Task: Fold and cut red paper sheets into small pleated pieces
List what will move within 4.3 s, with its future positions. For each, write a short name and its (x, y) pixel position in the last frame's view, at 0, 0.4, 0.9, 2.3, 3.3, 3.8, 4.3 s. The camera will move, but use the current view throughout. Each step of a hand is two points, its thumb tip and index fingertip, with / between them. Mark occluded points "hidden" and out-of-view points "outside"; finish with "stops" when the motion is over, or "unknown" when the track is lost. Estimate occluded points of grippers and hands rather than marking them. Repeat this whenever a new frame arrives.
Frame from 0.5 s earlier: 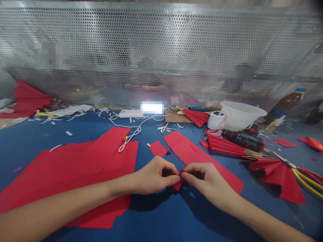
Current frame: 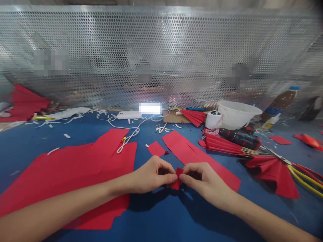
left hand: (178, 178)/(175, 187) (179, 181)/(175, 190) (179, 185)/(176, 194) (179, 176)/(176, 183) (177, 183)/(176, 188) (178, 179)/(177, 186) (177, 179)/(176, 184)
right hand: (179, 175)/(181, 185) (180, 175)/(181, 184) (180, 176)/(178, 185) (178, 180)/(179, 188) (179, 176)/(181, 178) (186, 183)/(183, 184) (178, 180)/(176, 171)

